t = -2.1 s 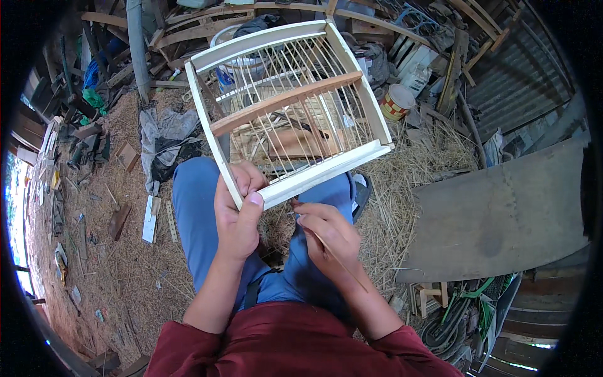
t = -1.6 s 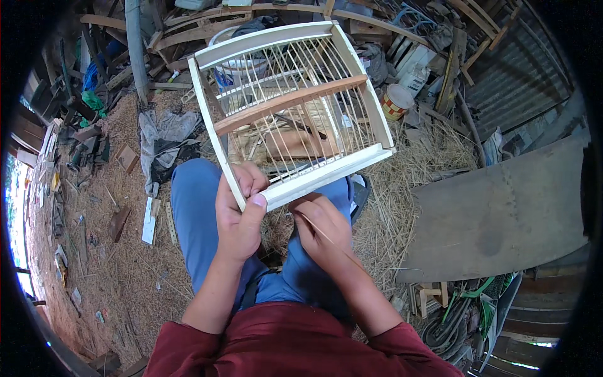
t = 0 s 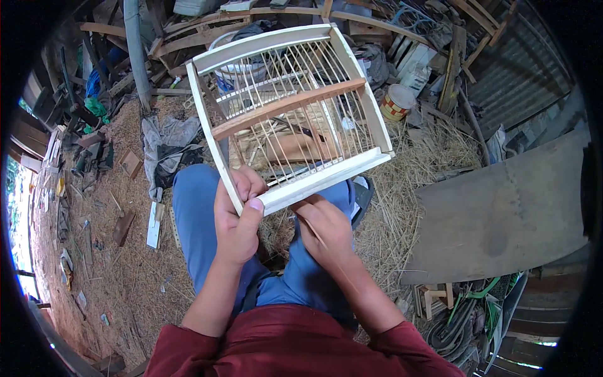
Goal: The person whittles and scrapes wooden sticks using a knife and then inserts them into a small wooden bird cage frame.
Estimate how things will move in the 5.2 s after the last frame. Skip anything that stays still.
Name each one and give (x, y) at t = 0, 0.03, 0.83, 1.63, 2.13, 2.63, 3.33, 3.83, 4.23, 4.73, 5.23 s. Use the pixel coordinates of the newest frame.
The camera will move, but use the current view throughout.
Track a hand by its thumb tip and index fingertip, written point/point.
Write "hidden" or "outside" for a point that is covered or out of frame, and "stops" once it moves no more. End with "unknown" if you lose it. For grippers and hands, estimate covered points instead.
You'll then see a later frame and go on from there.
small wooden bird cage frame: (288, 118) (288, 117) (294, 116) (293, 114) (296, 112) (302, 102) (305, 92) (299, 88) (286, 84) stops
long thin wooden stick: (332, 256) (332, 254) (377, 221) (367, 205) (365, 192) (365, 161) (358, 130) (353, 119) (331, 103) (330, 112) (338, 108)
left hand: (262, 200)/(247, 192) (262, 200)/(247, 193) (261, 198)/(245, 192) (258, 198)/(242, 190) (258, 189)/(243, 182) (260, 170)/(247, 166) (265, 142)/(259, 139) (258, 126)/(257, 124) (250, 107)/(248, 109) (249, 110)/(245, 115) (248, 113)/(251, 115)
right hand: (299, 217)/(295, 205) (299, 217)/(294, 205) (341, 193)/(340, 186) (334, 188)/(334, 180) (334, 181)/(334, 175) (333, 167)/(334, 161) (327, 155)/(333, 155) (324, 149)/(327, 146) (316, 141)/(320, 139) (316, 143)/(320, 141) (322, 142)/(321, 136)

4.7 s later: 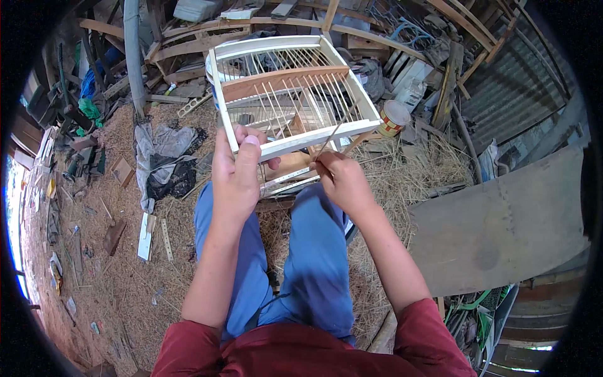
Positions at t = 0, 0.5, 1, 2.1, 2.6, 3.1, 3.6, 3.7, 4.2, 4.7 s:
small wooden bird cage frame: (290, 109) (292, 109) (292, 109) (294, 105) (297, 97) (301, 86) (301, 94) (300, 93) (300, 94) (294, 97)
long thin wooden stick: (332, 135) (341, 131) (332, 138) (348, 141) (351, 141) (316, 146) (318, 149) (317, 149) (326, 151) (326, 153)
left hand: (254, 135)/(248, 139) (253, 138)/(254, 139) (252, 138)/(253, 139) (263, 148)/(267, 147) (269, 153)/(237, 132) (301, 154)/(304, 84) (302, 171)/(304, 86) (302, 173)/(305, 87) (296, 172)/(309, 91) (296, 163)/(311, 91)
right hand: (316, 166)/(321, 164) (323, 166)/(322, 160) (320, 166)/(321, 163) (324, 156)/(319, 158) (342, 159)/(336, 155) (358, 129)/(345, 119) (347, 126)/(335, 125) (345, 125)/(333, 123) (357, 126)/(347, 123) (363, 120)/(355, 119)

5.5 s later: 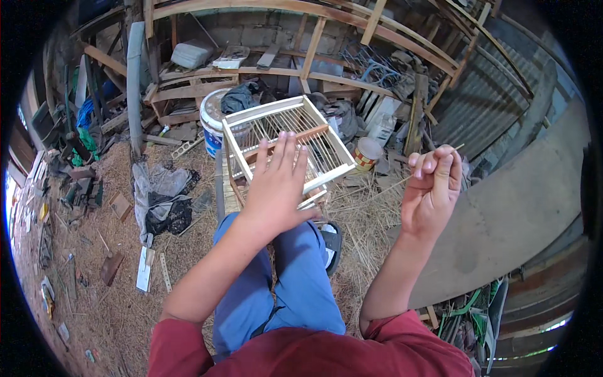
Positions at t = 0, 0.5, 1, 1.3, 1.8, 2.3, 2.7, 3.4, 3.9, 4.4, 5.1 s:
small wooden bird cage frame: (287, 153) (287, 167) (291, 154) (223, 120) (140, 170) (161, 195) (172, 213) (168, 219) stops
long thin wooden stick: (384, 190) (395, 203) (407, 216) (383, 209) (302, 202) (278, 222) (257, 216) (254, 199) (231, 196) (216, 193) (249, 154)
left hand: (310, 208)/(305, 145) (246, 176)/(236, 167) (250, 163)/(246, 142) (167, 153)/(164, 127) (115, 195)/(112, 180) (141, 211)/(141, 203) (154, 222)/(154, 217) (172, 213)/(176, 203) (176, 190)/(184, 189) (179, 185)/(182, 184) (255, 160)/(257, 162)
right hand: (453, 159)/(441, 155) (470, 177)/(465, 170) (484, 184)/(481, 175) (464, 173)/(458, 162) (373, 142)/(361, 135) (326, 167)/(315, 163) (298, 175)/(295, 173) (322, 187)/(324, 180) (295, 200)/(296, 198) (281, 207)/(284, 205) (305, 177)/(307, 178)

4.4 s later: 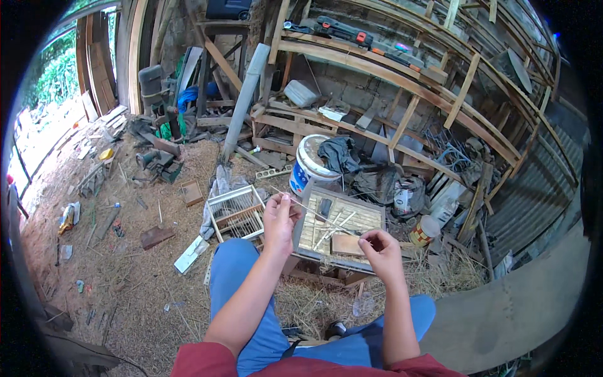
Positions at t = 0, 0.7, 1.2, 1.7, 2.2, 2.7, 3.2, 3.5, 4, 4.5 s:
long thin wooden stick: (316, 213) (346, 194) (336, 270) (336, 269) (352, 268) (357, 270) (339, 261) (337, 259) stops
black-handled knife: (351, 232) (351, 232) (349, 236) (360, 240) (373, 226) (375, 228) (374, 233) (376, 247) (379, 259) (370, 261)
left hand: (287, 195)/(288, 195) (349, 200)/(349, 203) (338, 263)/(337, 266) (336, 269)/(335, 271) (351, 270)/(351, 271) (355, 273)/(356, 275) (333, 267)/(332, 270) (333, 262)/(329, 264) (331, 258)/(328, 258) (326, 258)/(325, 257)
right hand: (362, 241)/(364, 240) (378, 229)/(378, 231) (361, 242)/(362, 236) (372, 247)/(374, 244) (370, 233)/(368, 239) (369, 236)/(370, 239) (375, 238)/(372, 244) (376, 256)/(373, 260) (379, 261)/(376, 265) (371, 265)/(371, 265)

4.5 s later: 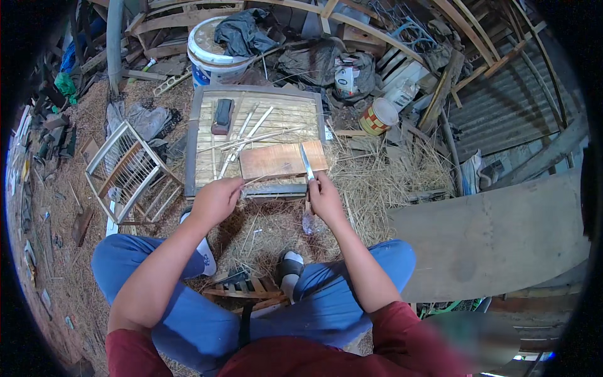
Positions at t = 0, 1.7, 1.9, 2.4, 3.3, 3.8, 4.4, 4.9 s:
black-handled knife: (309, 172) (311, 166) (283, 174) (300, 168) (280, 174) (304, 168) (270, 178) (284, 173)
right hand: (311, 180)/(310, 179) (309, 175)/(308, 181) (291, 180)/(292, 188) (296, 180)/(296, 188) (290, 183)/(290, 189) (301, 180)/(299, 186) (281, 189)/(281, 196) (291, 183)/(292, 190)

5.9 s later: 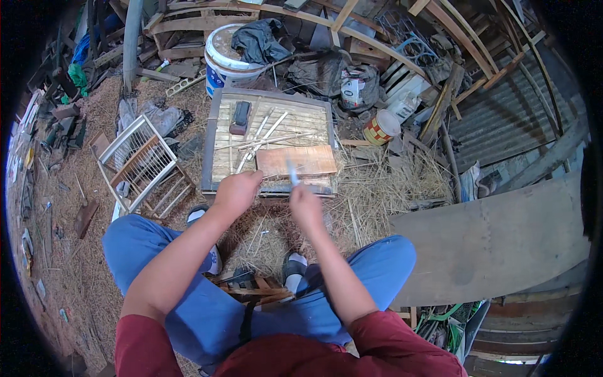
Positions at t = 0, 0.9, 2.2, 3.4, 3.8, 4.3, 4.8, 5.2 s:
black-handled knife: (293, 175) (283, 177) (308, 168) (311, 168) (307, 170) (277, 178) (317, 167) (294, 172)
right hand: (298, 186)/(298, 193) (293, 186)/(292, 195) (309, 178)/(307, 184) (312, 179)/(309, 186) (308, 180)/(305, 186) (283, 188)/(283, 195) (319, 175)/(315, 181) (303, 181)/(302, 188)

